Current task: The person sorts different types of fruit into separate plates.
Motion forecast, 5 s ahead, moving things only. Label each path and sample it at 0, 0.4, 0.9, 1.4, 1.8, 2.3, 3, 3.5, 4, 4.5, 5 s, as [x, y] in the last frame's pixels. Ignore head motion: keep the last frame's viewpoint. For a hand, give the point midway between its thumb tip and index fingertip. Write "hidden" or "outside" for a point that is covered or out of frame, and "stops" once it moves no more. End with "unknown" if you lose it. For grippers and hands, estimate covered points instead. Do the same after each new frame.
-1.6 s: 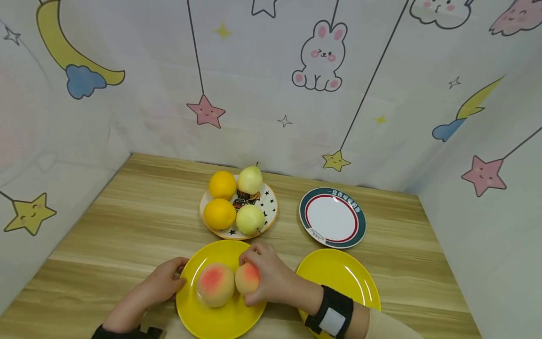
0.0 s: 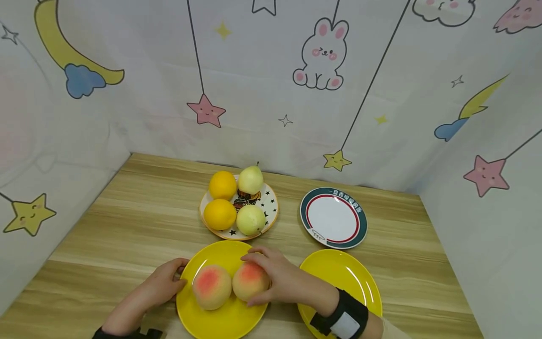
left hand: [187, 270] [188, 269] [188, 269] [188, 270] [188, 270] [188, 270] [188, 270] [186, 266] [183, 227] [199, 209] [219, 196]
right hand: [241, 278] [271, 269] [329, 261] [367, 280] [375, 294] [369, 297] stops

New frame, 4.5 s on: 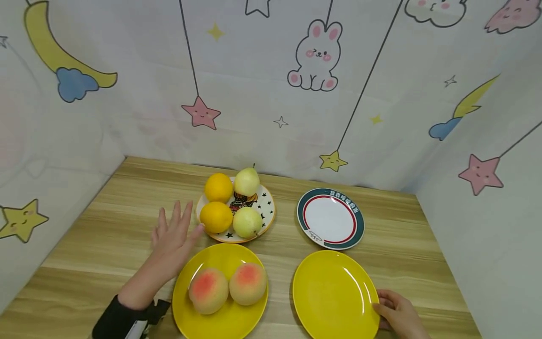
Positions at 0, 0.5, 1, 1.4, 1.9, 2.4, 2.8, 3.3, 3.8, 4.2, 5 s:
orange: [216, 218] [216, 218] [216, 218] [216, 218] [218, 217] [218, 216] [216, 215] [215, 213] [224, 209] [234, 210] [266, 214]
left hand: [194, 212] [215, 198] [233, 202] [234, 211] [233, 218] [229, 219] [228, 218] [227, 216] [233, 212] [243, 213] [273, 220]

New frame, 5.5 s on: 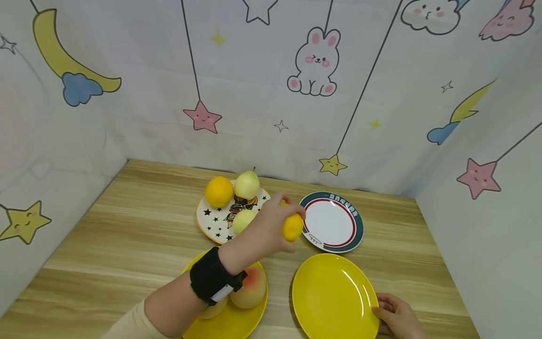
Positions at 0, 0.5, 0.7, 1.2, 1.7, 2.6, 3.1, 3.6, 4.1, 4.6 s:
orange: [288, 225] [307, 239] [317, 246] [347, 284] [350, 319] hidden hidden hidden [315, 303] [315, 303]
left hand: [295, 232] [314, 247] [323, 255] [354, 295] [368, 335] [359, 338] [369, 326] [362, 294] [340, 250] [312, 218]

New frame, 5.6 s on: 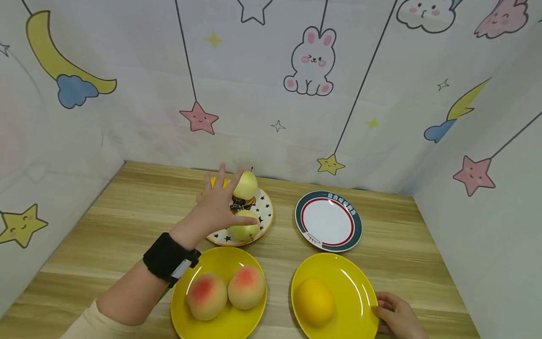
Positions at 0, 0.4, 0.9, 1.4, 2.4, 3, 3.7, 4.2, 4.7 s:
orange: [218, 190] [218, 190] [217, 189] [218, 192] [217, 191] [216, 191] [235, 181] [270, 187] [296, 203]
left hand: [246, 194] [230, 188] [225, 188] [227, 190] [225, 191] [223, 192] [242, 185] [275, 191] [302, 207]

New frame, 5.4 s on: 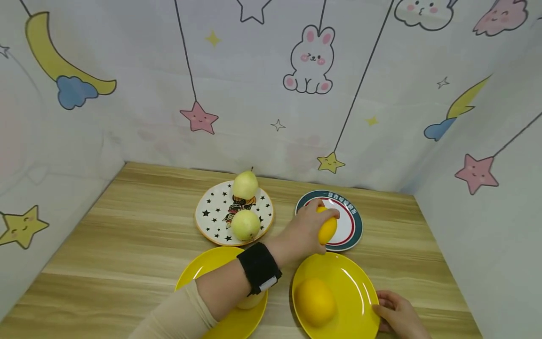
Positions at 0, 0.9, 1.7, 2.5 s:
orange: [323, 225] [333, 252] [332, 265] [330, 265]
left hand: [327, 233] [336, 261] [341, 270] [344, 266]

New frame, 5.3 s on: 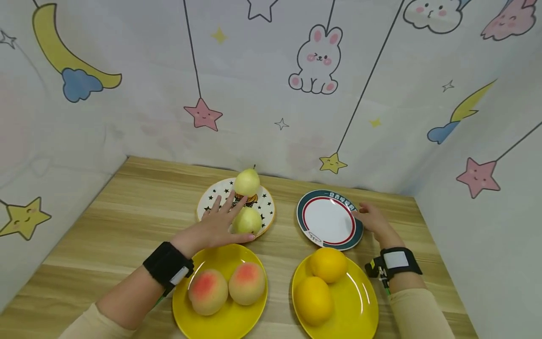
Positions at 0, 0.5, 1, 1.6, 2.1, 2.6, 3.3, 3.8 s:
pale green pear: [247, 222] [247, 222] [248, 221] [250, 221] [250, 219] [265, 210] [298, 209] [307, 211]
left hand: [246, 215] [257, 222] [256, 226] [257, 226] [256, 225] [271, 216] [304, 215] [312, 216]

